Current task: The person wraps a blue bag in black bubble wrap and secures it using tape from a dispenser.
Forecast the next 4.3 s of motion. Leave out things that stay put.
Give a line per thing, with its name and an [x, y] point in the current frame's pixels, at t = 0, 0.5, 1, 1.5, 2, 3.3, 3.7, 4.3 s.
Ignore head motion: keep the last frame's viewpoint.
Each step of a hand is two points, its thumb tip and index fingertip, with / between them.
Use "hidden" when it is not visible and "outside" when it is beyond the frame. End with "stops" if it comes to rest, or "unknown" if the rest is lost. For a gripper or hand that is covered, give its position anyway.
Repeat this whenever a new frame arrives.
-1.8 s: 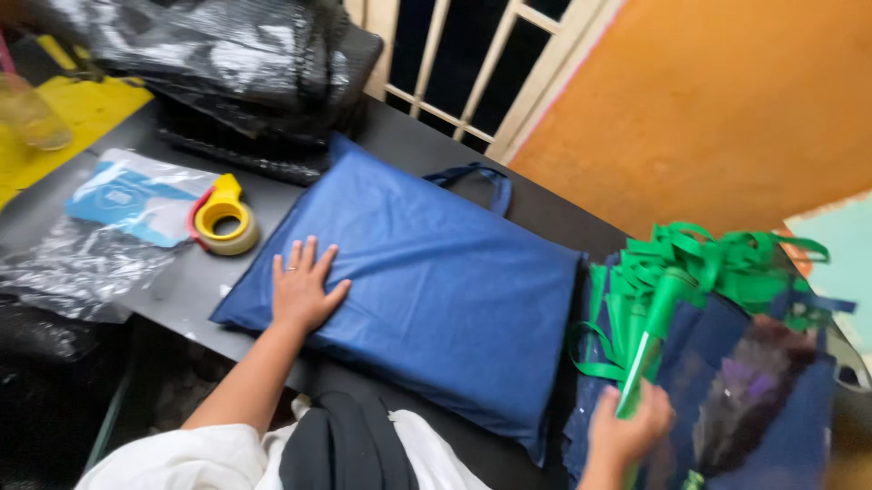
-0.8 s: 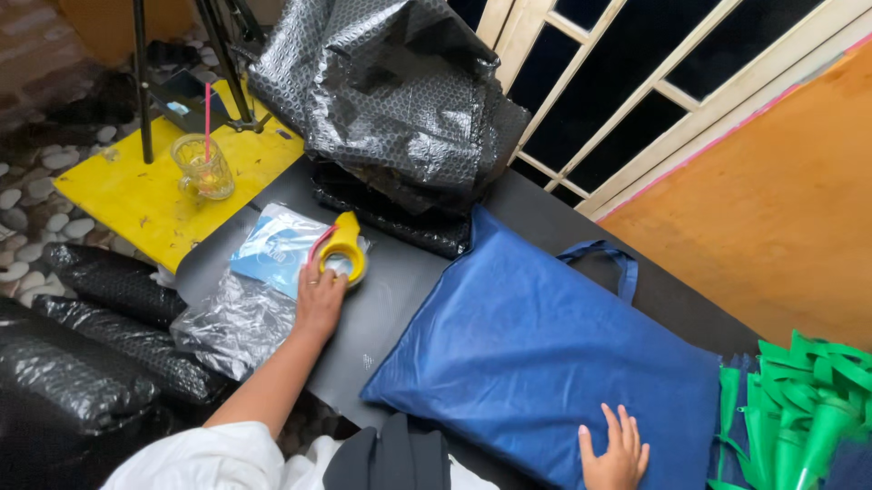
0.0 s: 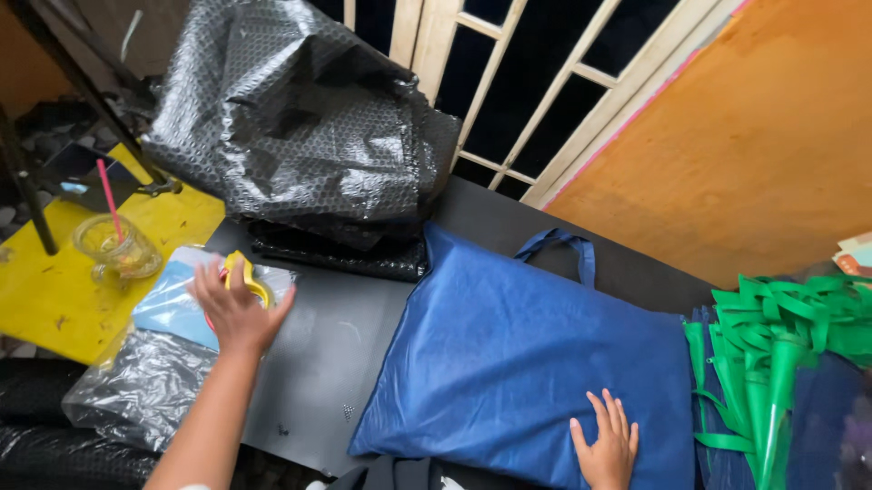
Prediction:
filled blue bag: [531, 365] [531, 365] [531, 365] [533, 383] [648, 415] [812, 487] outside outside
long black bubble wrap sheet: [320, 129] [312, 117] [342, 239] [338, 246] [338, 246] [338, 246] [338, 246] [472, 280]
folded black bubble wrap sheet: hidden hidden [350, 128] [350, 128] hidden [377, 231] [368, 198] [324, 146]
left hand: [290, 286]/[240, 263] [265, 204]/[258, 180] [374, 346]/[367, 357] [419, 386]/[381, 365] [494, 435]/[483, 422] [361, 326]/[277, 364] [371, 301]/[321, 229] [433, 380]/[462, 351]
right hand: [574, 422]/[589, 394] [567, 420]/[584, 393] [563, 416]/[580, 389] [666, 430]/[688, 440] outside outside [634, 416]/[667, 391] [534, 380]/[551, 325]

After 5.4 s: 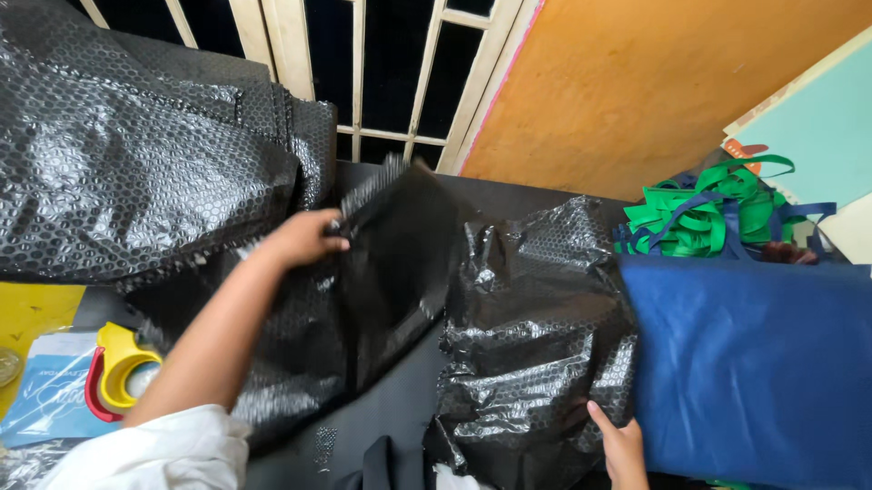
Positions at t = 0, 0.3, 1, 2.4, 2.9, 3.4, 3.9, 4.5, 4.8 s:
long black bubble wrap sheet: [534, 340] [533, 338] [519, 337] [430, 311] [448, 329] [457, 335] [454, 339] [452, 329] [451, 326]
black bubble wrap sheet: [327, 313] [206, 173] [160, 202] [211, 231] [211, 231] [127, 249] [128, 96] [177, 92] [184, 81]
left hand: [343, 246]/[343, 229] [125, 98]/[77, 65] [114, 122]/[101, 179] [457, 375]/[470, 362] [252, 319]/[261, 333] [135, 380]/[97, 388] [136, 81]/[100, 74] [247, 137]/[199, 104] [244, 111]/[194, 83]
right hand: [591, 405]/[601, 396] [584, 402]/[599, 395] [577, 378]/[583, 371] [475, 374]/[486, 347] [559, 354]/[559, 358] [563, 367]/[560, 362] [563, 379]/[561, 372] [565, 424]/[560, 413] [549, 384]/[556, 372]

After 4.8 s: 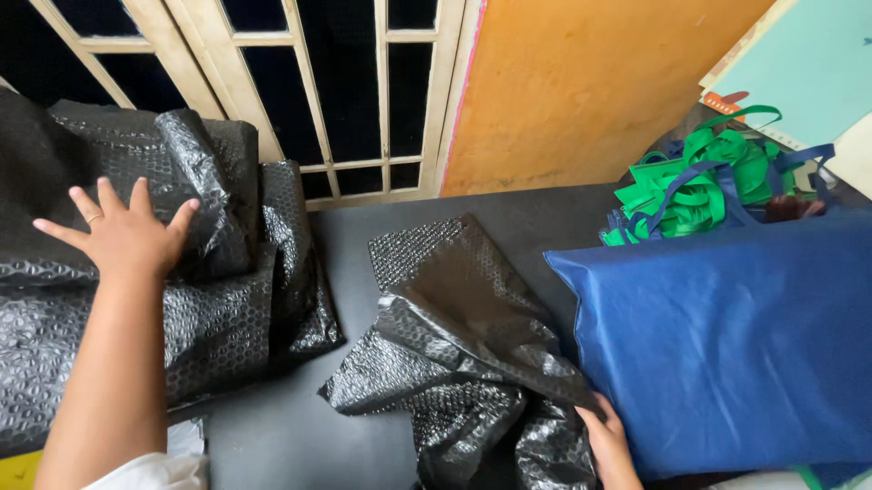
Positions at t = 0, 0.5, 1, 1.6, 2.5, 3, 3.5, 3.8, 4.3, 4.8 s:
long black bubble wrap sheet: [463, 354] [460, 362] [514, 350] [513, 374] [444, 399] [281, 348] [348, 418] [335, 415] [351, 402] [362, 401]
black bubble wrap sheet: [123, 191] [182, 217] stops
left hand: [197, 200]/[140, 182] [378, 393]/[362, 404] [342, 399]/[347, 405] [360, 434]/[350, 415] [395, 488]/[377, 443] unknown
right hand: [576, 402]/[580, 386] [556, 367]/[553, 368] [694, 349]/[688, 353] [641, 395]/[654, 348] [525, 415]/[507, 389] [579, 331]/[572, 330] [518, 397]/[525, 354] [495, 404]/[495, 403] [518, 431]/[520, 374] [540, 406]/[536, 383]

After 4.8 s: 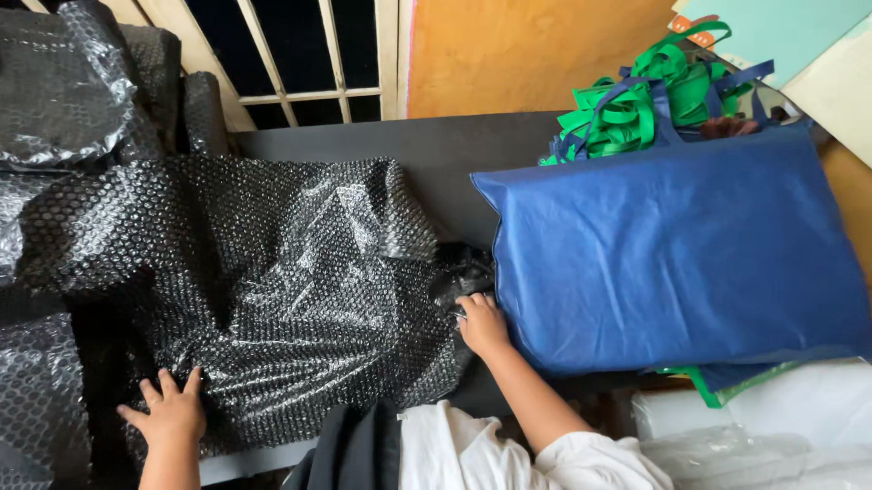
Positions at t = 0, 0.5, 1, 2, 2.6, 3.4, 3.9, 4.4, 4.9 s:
filled blue bag: [668, 259] [677, 260] [641, 272] [560, 283] [389, 298] [270, 345] [348, 342] [507, 305] [501, 308]
long black bubble wrap sheet: [259, 299] [285, 313] [285, 313] [285, 313] [285, 313] [285, 204] [331, 205] [498, 274] [489, 284]
left hand: [184, 407]/[197, 370] [358, 347]/[341, 310] [407, 370]/[399, 320] [440, 330]/[421, 324] [228, 390]/[218, 367] [129, 415]/[90, 414] [220, 425]/[196, 410] [378, 342]/[357, 336] [334, 397]/[294, 371]
right hand: [457, 321]/[456, 301] [541, 284]/[545, 278] [547, 280]/[553, 287] [705, 263]/[727, 272] [594, 284]/[589, 303] [473, 287]/[489, 275] [561, 282]/[567, 268] [829, 240]/[855, 234] [569, 298]/[593, 263]

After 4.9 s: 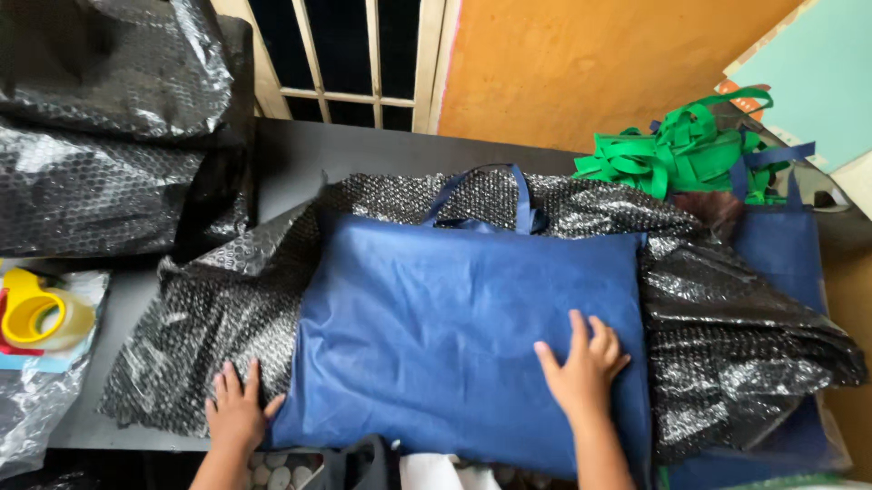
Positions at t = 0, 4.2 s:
left hand: [286, 392]/[254, 357] outside
right hand: [542, 346]/[576, 315] [496, 341]/[520, 316]

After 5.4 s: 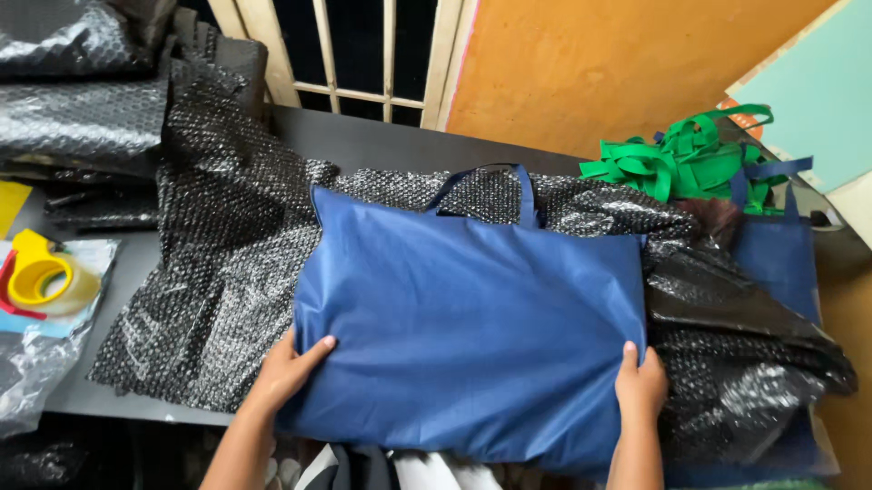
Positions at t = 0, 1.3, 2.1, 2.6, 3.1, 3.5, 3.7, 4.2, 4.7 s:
filled blue bag: [470, 333] [415, 296] [418, 306] [411, 303] [426, 307] [432, 315] [438, 305] stops
long black bubble wrap sheet: [443, 299] [416, 294] [420, 300] [431, 300] [431, 300] [431, 300] [431, 300] [399, 277] [374, 276]
left hand: [331, 340]/[320, 324] [251, 398]/[234, 358] [208, 381]/[220, 370] [289, 336]/[266, 321] [295, 342]/[281, 331] [199, 348]/[165, 346] [151, 389]/[73, 417] [158, 417]/[139, 430] [151, 423]/[155, 422]
right hand: [631, 344]/[636, 357] [389, 333]/[404, 341] [480, 316]/[487, 301] [557, 343]/[571, 344] [578, 344]/[590, 344] [576, 343]/[602, 329] [513, 308]/[528, 284] [218, 180]/[200, 143] [224, 141]/[217, 143]

